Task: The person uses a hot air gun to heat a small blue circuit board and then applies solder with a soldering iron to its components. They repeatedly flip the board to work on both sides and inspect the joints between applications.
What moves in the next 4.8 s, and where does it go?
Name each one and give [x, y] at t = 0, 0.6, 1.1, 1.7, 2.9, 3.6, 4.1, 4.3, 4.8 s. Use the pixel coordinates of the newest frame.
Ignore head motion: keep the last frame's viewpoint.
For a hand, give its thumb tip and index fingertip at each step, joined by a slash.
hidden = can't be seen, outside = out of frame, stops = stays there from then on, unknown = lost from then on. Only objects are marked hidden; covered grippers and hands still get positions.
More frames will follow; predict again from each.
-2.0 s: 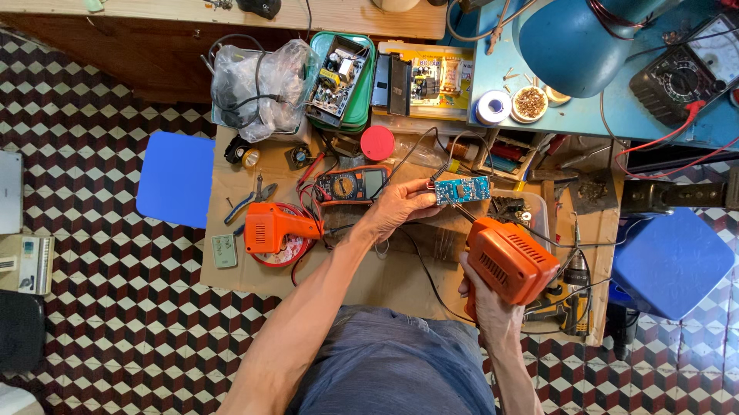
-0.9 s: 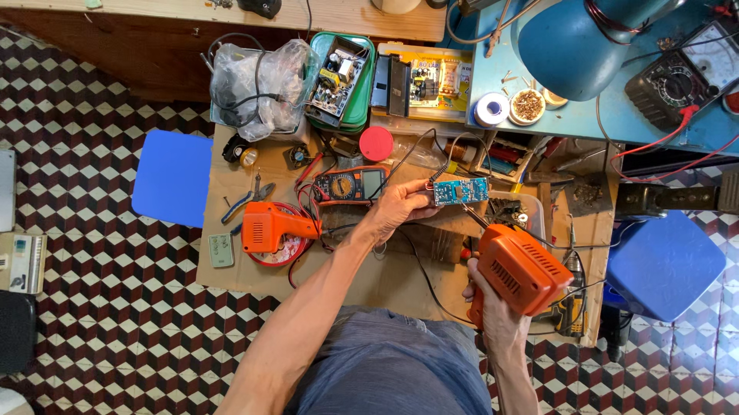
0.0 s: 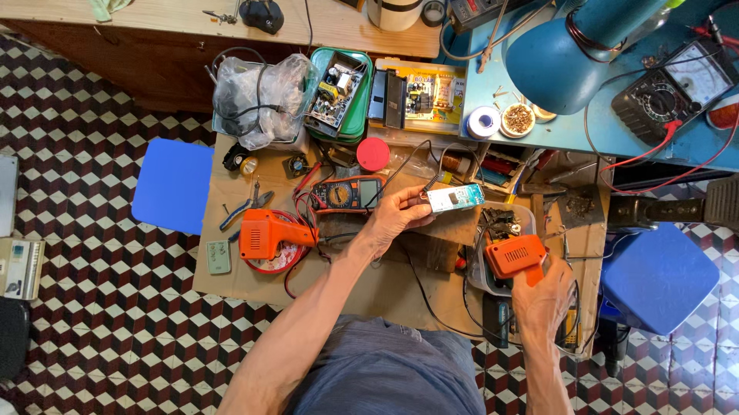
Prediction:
small blue circuit board: [455, 198] [470, 191] [485, 196] [461, 199] [434, 210] [430, 212] [431, 211] stops
orange soldering gun: [516, 256] [500, 267] [500, 267] [500, 267] [500, 267] [520, 260] [568, 287] [512, 281] [483, 268]
left hand: [426, 207]/[430, 190] [460, 200]/[466, 176] [478, 203]/[483, 175] [455, 203]/[448, 188] [411, 210]/[423, 191] [403, 215]/[414, 197] stops
right hand: [519, 269]/[549, 256] [479, 204]/[473, 171] [477, 213]/[483, 183] [461, 217]/[466, 187] [449, 230]/[463, 195] [525, 286]/[548, 263] [519, 293]/[519, 291] [471, 288]/[476, 285] [452, 285]/[464, 271]

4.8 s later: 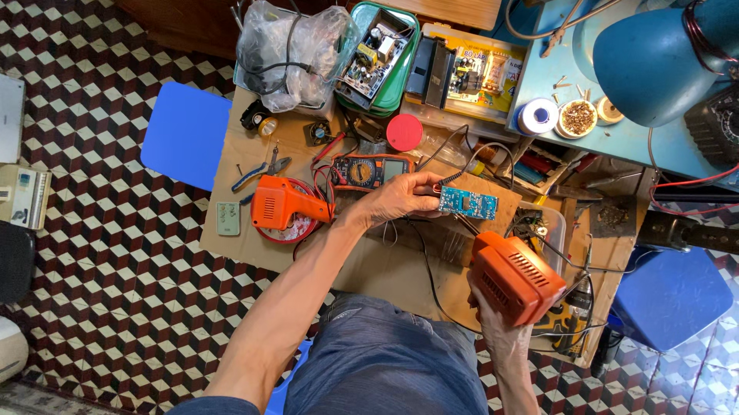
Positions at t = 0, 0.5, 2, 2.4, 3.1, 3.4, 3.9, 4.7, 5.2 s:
orange soldering gun: [514, 277] [513, 274] [516, 270] [518, 272] [513, 272] [505, 272] [494, 271] [552, 295] [543, 292]
right hand: [474, 286]/[488, 273] [474, 287]/[491, 264] [472, 277]/[491, 263] [472, 277]/[486, 271] [468, 277]/[478, 270] [461, 275]/[473, 269] [454, 272]/[459, 267] [499, 288]/[498, 274] [496, 288]/[502, 275]

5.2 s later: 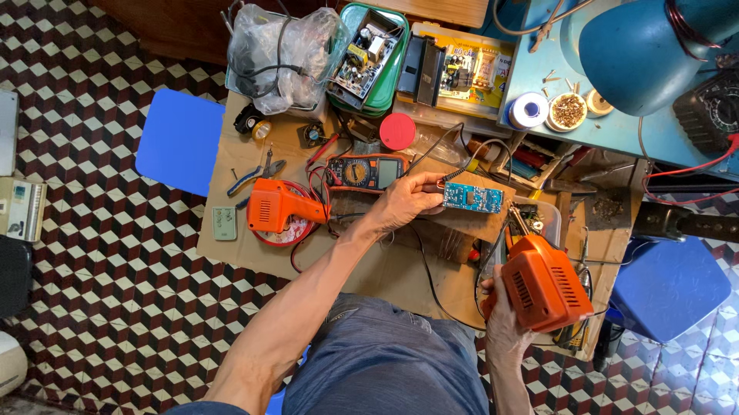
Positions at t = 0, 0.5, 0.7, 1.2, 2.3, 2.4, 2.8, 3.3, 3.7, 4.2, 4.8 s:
small blue circuit board: [473, 198] [478, 196] [477, 195] [491, 198] [523, 186] [524, 185] [516, 186] [516, 187] [512, 186] [508, 184] [497, 187]
orange soldering gun: [544, 285] [548, 262] [547, 260] [558, 258] stops
left hand: [441, 197]/[449, 178] [449, 210]/[452, 175] [450, 207]/[452, 174] [484, 209]/[486, 172] [519, 188]/[518, 179] [519, 187]/[517, 178] [512, 184]/[510, 181] [512, 189]/[515, 176] [506, 191]/[510, 179] [502, 187]/[503, 177] [489, 189]/[492, 186]
right hand: [496, 283]/[502, 269] [549, 289]/[579, 277] [539, 285]/[577, 278] [484, 224]/[511, 182] [504, 199]/[509, 181] [506, 200]/[512, 174] [506, 206]/[509, 183] [503, 205]/[505, 190] [500, 207]/[505, 185] [498, 207]/[502, 183] [494, 207]/[499, 182]

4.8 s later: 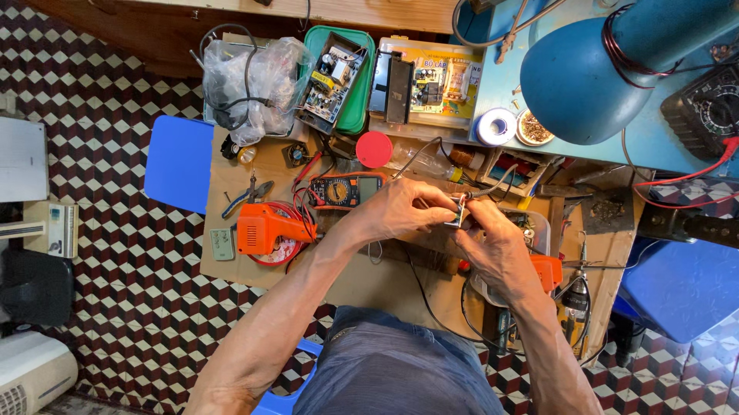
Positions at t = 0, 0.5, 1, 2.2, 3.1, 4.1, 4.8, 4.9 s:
small blue circuit board: [458, 211] [433, 209] [434, 208] [442, 218] [460, 215] stops
orange soldering gun: [544, 272] [544, 272] [544, 272] [540, 279] [565, 299] [567, 222] [605, 265] [578, 299]
left hand: [447, 216]/[455, 209] [420, 207]/[425, 208] [417, 207]/[430, 198] [408, 216]/[417, 206] [431, 219]/[440, 203] stops
right hand: [457, 232]/[461, 205] [433, 228]/[437, 195] [429, 226]/[436, 189] [536, 304]/[566, 290] [506, 291]/[508, 280] [536, 238]/[565, 225] [535, 256]/[539, 250] [512, 286]/[519, 271]

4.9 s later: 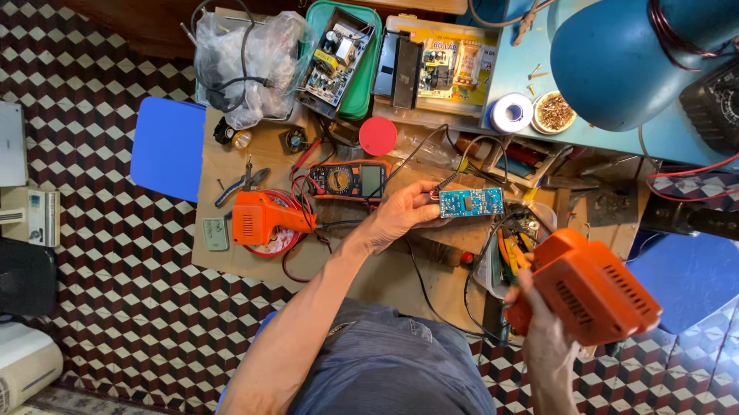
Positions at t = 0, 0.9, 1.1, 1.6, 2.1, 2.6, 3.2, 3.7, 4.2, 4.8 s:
orange soldering gun: [591, 288] [534, 293] [532, 293] [532, 293] [524, 293] [519, 291] [520, 288] [521, 287] [521, 288] [517, 284]
right hand: [523, 275]/[530, 260] [481, 289]/[486, 278] [479, 291]/[479, 284] [480, 290]/[481, 285] [473, 291]/[471, 291] [470, 288]/[470, 284] [470, 285]/[470, 285] [470, 285]/[471, 281] [471, 287]/[469, 285] [466, 281]/[469, 276]

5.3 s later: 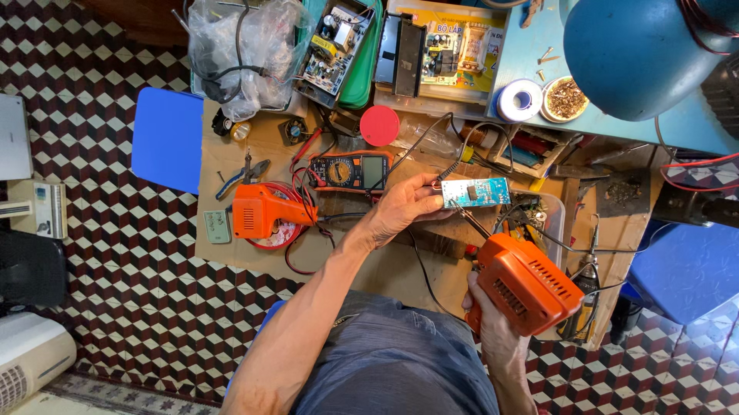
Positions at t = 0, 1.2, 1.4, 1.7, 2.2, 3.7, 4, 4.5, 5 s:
small blue circuit board: [475, 193] [476, 187] [475, 190] [475, 191] [475, 193] [466, 188] [463, 193] [458, 203] [459, 210]
orange soldering gun: [527, 284] [506, 276] [527, 286] [531, 293] [519, 287] [564, 306] [548, 265] [551, 246] [550, 248]
left hand: [440, 199]/[449, 178] [440, 193]/[450, 177] [441, 197]/[450, 180] [442, 198]/[449, 178] [441, 199]/[450, 179] [435, 194]/[440, 180] [435, 198]/[437, 181] [433, 207]/[433, 191] [442, 216]/[437, 195]
right hand: [474, 279]/[474, 279] [459, 273]/[459, 270] [476, 278]/[475, 271] [478, 284]/[477, 282] [468, 283]/[471, 282] [552, 328]/[595, 317] [551, 291]/[584, 278] [545, 272]/[591, 260] [640, 285]/[639, 280]

